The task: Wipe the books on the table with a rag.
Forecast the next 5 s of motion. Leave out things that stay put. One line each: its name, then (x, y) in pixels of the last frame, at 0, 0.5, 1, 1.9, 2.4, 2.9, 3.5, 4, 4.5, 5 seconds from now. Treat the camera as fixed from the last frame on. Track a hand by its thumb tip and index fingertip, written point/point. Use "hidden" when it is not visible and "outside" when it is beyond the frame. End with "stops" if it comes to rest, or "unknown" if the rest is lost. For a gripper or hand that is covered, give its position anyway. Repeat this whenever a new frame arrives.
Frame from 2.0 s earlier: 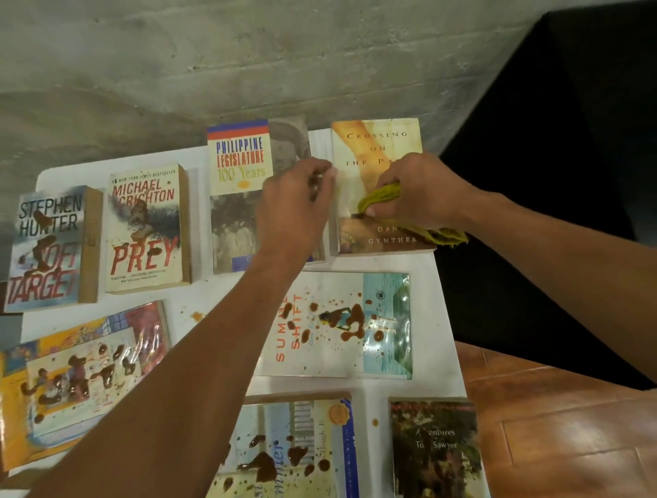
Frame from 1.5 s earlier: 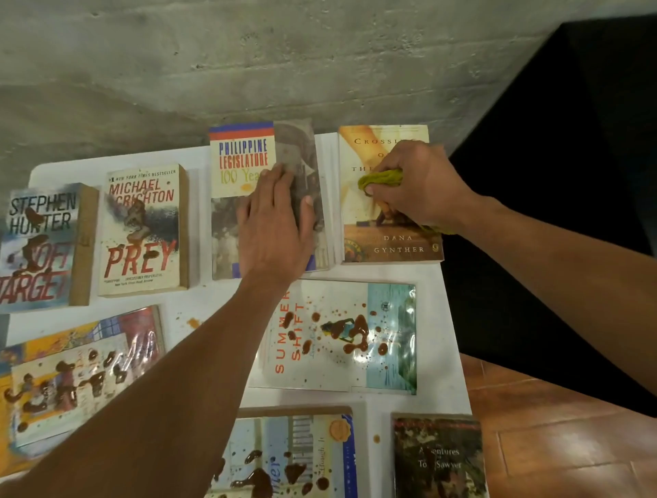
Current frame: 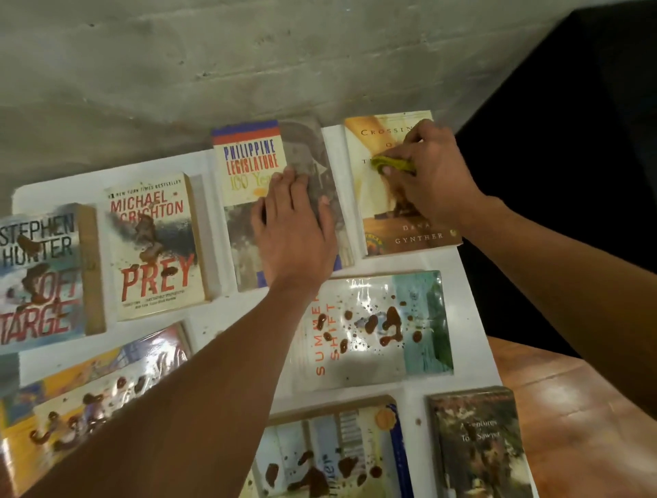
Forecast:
yellow-green rag: (394, 164) (378, 162) (372, 180) (355, 121) (363, 147) (388, 225) (408, 179) (396, 175) (379, 134) (423, 126)
right hand: (388, 166)/(386, 149) (369, 170)/(367, 153) (362, 187)/(359, 171) (345, 122)/(352, 119) (353, 154)/(353, 144) (377, 232)/(371, 215) (416, 136)/(409, 154) (381, 177)/(401, 146) (366, 119)/(406, 116) (415, 108)/(456, 110)

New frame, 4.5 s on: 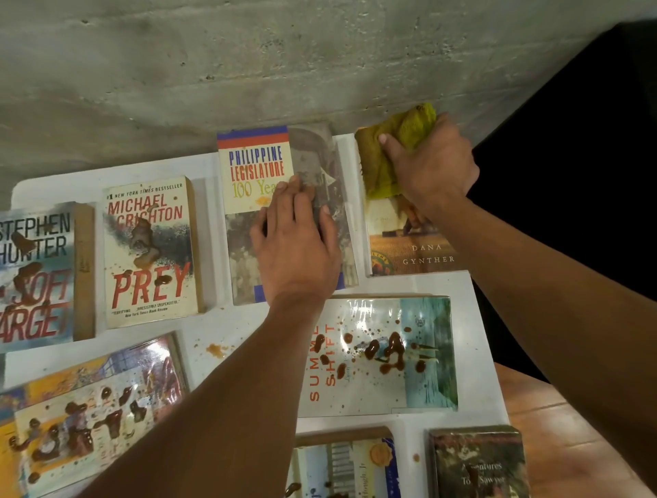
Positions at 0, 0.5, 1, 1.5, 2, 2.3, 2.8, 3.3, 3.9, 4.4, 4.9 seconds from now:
yellow-green rag: (395, 147) (443, 140) (450, 142) (394, 156) (396, 237) (404, 247) (453, 222) (409, 202) (421, 158) (458, 173) (549, 189)
right hand: (382, 130)/(426, 129) (436, 122)/(481, 125) (445, 126)/(493, 126) (385, 142)/(428, 135) (384, 224)/(429, 212) (393, 235)/(438, 212) (446, 206)/(491, 201) (396, 197)/(435, 176) (406, 153)/(436, 131) (454, 159)/(486, 147) (547, 171)/(579, 156)

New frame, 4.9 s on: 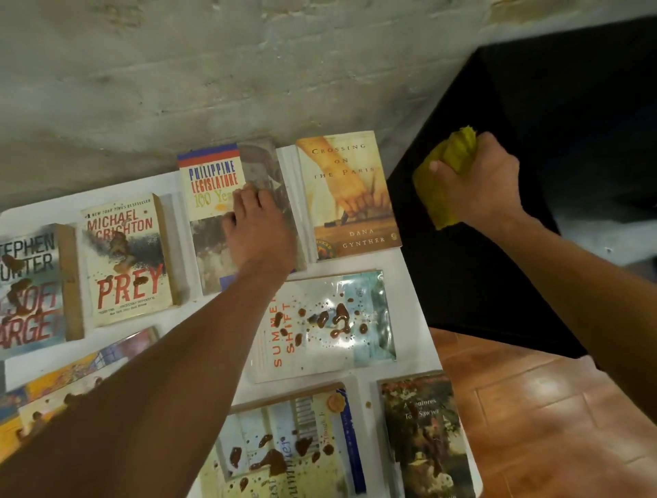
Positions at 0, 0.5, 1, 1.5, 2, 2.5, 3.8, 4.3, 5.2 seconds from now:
yellow-green rag: (443, 177) (440, 192) (459, 200) (467, 207) (442, 193) (402, 190) (384, 209) (383, 217) (387, 225)
Crossing on the Paris book: (349, 194) (347, 194) (349, 194) (357, 193) (333, 191) (252, 208) (235, 203) (236, 202) (239, 199)
left hand: (275, 213)/(259, 193) (359, 225)/(320, 208) (393, 242)/(319, 188) (368, 210)/(318, 208) (286, 199)/(310, 227) (198, 223)/(229, 241) (187, 220)/(204, 244) (186, 217)/(202, 239) (188, 215)/(190, 234)
right hand: (437, 162)/(461, 149) (433, 173)/(454, 170) (453, 179)/(471, 176) (459, 185)/(480, 184) (434, 167)/(455, 163) (388, 163)/(410, 152) (367, 183)/(394, 173) (367, 192)/(391, 182) (371, 199)/(395, 181)

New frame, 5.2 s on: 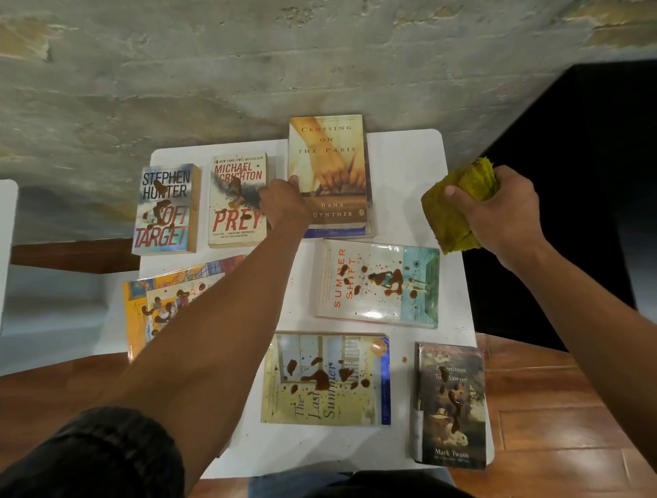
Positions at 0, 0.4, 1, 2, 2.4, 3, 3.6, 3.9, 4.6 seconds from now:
yellow-green rag: (458, 205) (467, 210) (474, 237) (462, 285) (449, 277) (433, 257) (429, 269) (430, 275) (422, 292)
left hand: (289, 175)/(285, 191) (285, 178)/(289, 195) (285, 176)/(287, 190) (331, 256)/(327, 244) (349, 298)/(323, 256) (339, 309)/(321, 251) stops
right hand: (449, 180)/(472, 170) (474, 174)/(482, 177) (493, 203)/(487, 201) (447, 269)/(460, 252) (434, 282)/(442, 281) (423, 258)/(434, 249) (413, 262)/(424, 251) (419, 275)/(427, 260) (414, 294)/(419, 281)

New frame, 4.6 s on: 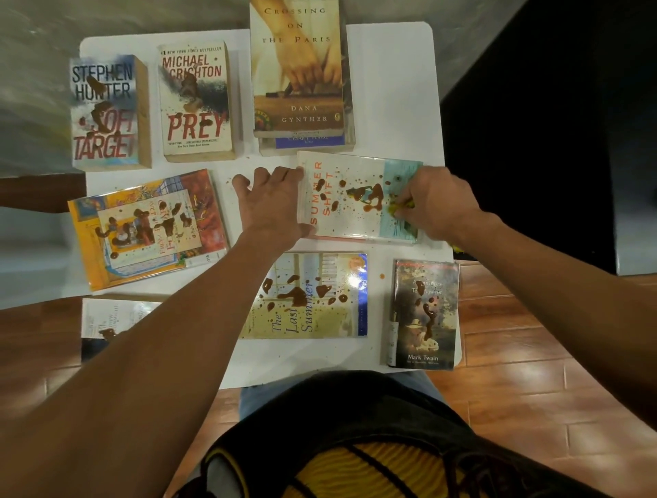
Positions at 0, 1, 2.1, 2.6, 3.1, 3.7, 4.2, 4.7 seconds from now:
yellow-green rag: (402, 207) (402, 178) (393, 192) (390, 220) (383, 226) (365, 227) (374, 226) (398, 188)
right hand: (394, 209)/(400, 197) (393, 178)/(405, 167) (385, 195)/(397, 184) (382, 219)/(389, 210) (376, 225)/(384, 216) (358, 226)/(374, 216) (366, 223)/(381, 217) (388, 191)/(400, 180)

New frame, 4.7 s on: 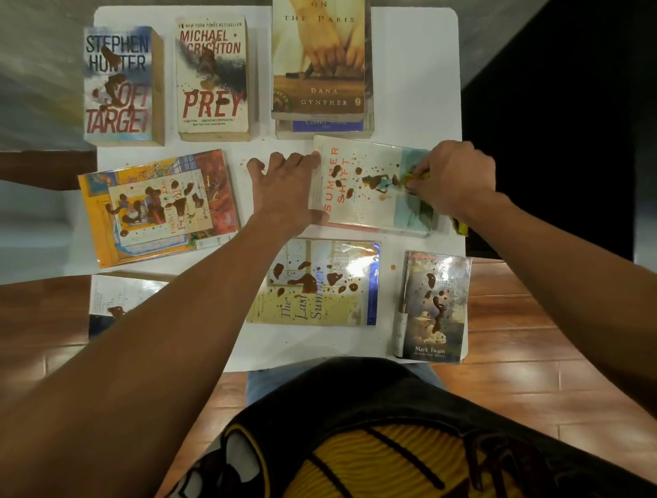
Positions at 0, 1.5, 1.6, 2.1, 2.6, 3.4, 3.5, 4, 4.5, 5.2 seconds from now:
yellow-green rag: (415, 179) (397, 161) (381, 183) (393, 171) (373, 189) (381, 167) (373, 176) (383, 163) (383, 169) (398, 181)
right hand: (405, 181)/(418, 170) (386, 167)/(401, 157) (376, 191)/(386, 181) (377, 174)/(389, 165) (365, 194)/(372, 184) (367, 169)/(378, 158) (363, 182)/(370, 170) (365, 155)/(377, 144) (355, 156)/(366, 141) (352, 162)/(362, 149)

